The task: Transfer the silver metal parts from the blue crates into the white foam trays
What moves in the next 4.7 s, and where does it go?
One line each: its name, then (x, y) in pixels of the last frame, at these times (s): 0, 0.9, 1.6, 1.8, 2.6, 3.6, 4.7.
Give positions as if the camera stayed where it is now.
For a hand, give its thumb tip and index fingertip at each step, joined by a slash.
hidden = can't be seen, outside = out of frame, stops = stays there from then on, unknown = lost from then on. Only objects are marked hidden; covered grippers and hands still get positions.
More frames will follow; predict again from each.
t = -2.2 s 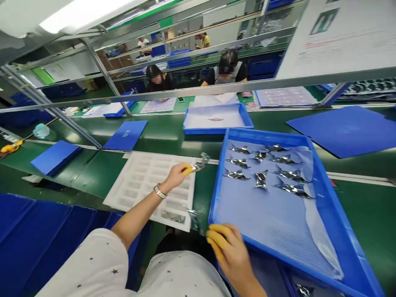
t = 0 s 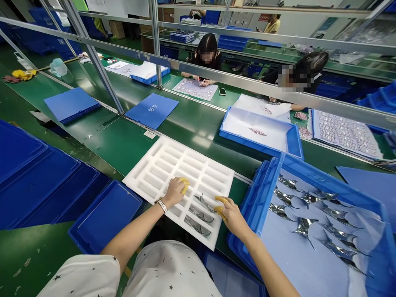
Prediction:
silver metal part: (304, 227) (304, 227) (304, 227) (306, 225) (316, 224) (211, 194) (209, 193)
silver metal part: (280, 212) (280, 212) (280, 212) (280, 212) (226, 168) (199, 176) (206, 179)
left hand: (185, 186)/(189, 185) (185, 187)/(190, 185) (261, 198)/(262, 199) (277, 207)/(274, 206) (217, 175)/(220, 174) (189, 181)/(191, 181) (194, 179)/(194, 184)
right hand: (220, 209)/(213, 210) (216, 208)/(212, 211) (334, 246)/(316, 232) (334, 236)/(315, 219) (332, 243)/(320, 233) (224, 199)/(218, 201) (225, 190)/(216, 184)

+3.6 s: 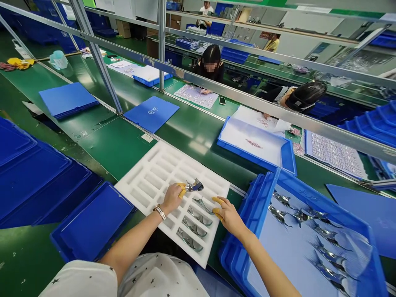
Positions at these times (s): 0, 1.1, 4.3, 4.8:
silver metal part: (194, 186) (202, 191) (209, 197) (209, 197)
silver metal part: (332, 277) (332, 277) (217, 181) (215, 186)
silver metal part: (278, 215) (278, 215) hidden (185, 173)
right hand: (218, 212)/(212, 214) (220, 205)/(212, 197) (231, 199)/(227, 194) (226, 197)/(223, 198)

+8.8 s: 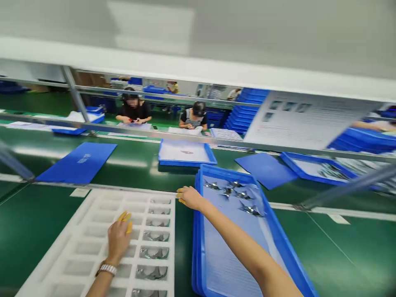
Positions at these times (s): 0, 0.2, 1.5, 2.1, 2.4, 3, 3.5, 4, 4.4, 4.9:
silver metal part: (252, 211) (252, 211) (238, 223) (112, 288) stops
silver metal part: (227, 191) (224, 191) (188, 185) (99, 230) (102, 231) (93, 261) (105, 273) (109, 276) (109, 273) (114, 266)
left hand: (127, 223)/(130, 214) (128, 211)/(131, 205) (180, 199)/(180, 203) (91, 250)/(93, 254) (91, 252)/(92, 259) (73, 275)/(68, 282) (87, 256)/(84, 267) (90, 260)/(97, 256) (93, 277)/(99, 273) (93, 259)/(96, 262)
right hand: (182, 199)/(180, 198) (227, 196)/(225, 195) (246, 245)/(244, 240) (125, 287)/(121, 296) (124, 286)/outside (117, 253)/(109, 252) (123, 276)/(121, 282) (126, 275)/(124, 280) (128, 271)/(125, 267) (134, 264)/(130, 275)

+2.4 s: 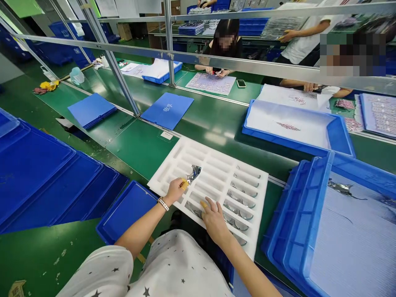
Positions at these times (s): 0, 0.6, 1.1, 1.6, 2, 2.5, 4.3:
silver metal part: (194, 173) (197, 193) (199, 203) (201, 206) (204, 205) (204, 202) hidden
left hand: (185, 183)/(186, 187) (181, 192)/(179, 195) (185, 185)/(183, 191) (186, 188)/(189, 188) (192, 201)/(195, 200) (188, 188)/(190, 191) (233, 171)/(232, 168)
right hand: (209, 218)/(203, 221) (217, 199)/(207, 193) (213, 213)/(210, 215) (215, 214)/(212, 215) (215, 211)/(212, 207) (220, 210)/(215, 215) outside

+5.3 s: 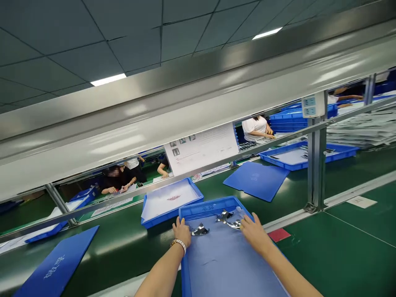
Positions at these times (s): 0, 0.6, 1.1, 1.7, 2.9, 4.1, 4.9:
silver metal part: (235, 224) outside outside outside stops
silver metal part: (199, 230) outside outside outside outside outside outside
silver metal part: (224, 216) (224, 216) (224, 216) (224, 216) (224, 216) (221, 219) (176, 245)
left hand: (188, 232)/(190, 231) outside outside outside outside unknown
right hand: (242, 227)/(237, 232) outside outside outside outside (230, 218)/(224, 218) (174, 257)/(174, 257)

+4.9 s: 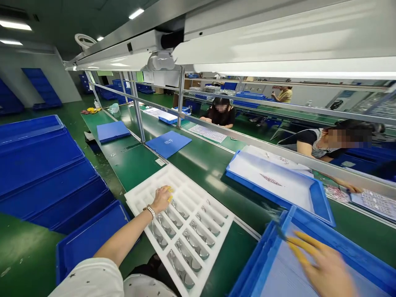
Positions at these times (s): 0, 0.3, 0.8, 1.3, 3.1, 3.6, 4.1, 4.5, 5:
silver metal part: (280, 230) (184, 198) stops
blue plastic crate with liner: (328, 264) (328, 264) (328, 264) outside hidden outside outside stops
silver metal part: hidden hidden hidden hidden outside outside outside outside (240, 287)
left hand: (170, 197)/(173, 192) (172, 200)/(177, 194) (170, 199)/(178, 193) (173, 197)/(178, 192) outside/(252, 290) (247, 292)/(246, 283) outside outside (221, 269)/(216, 273)
right hand: (281, 241)/(276, 237) (196, 206)/(192, 207) (196, 207)/(191, 211) (233, 259)/(236, 254) unknown

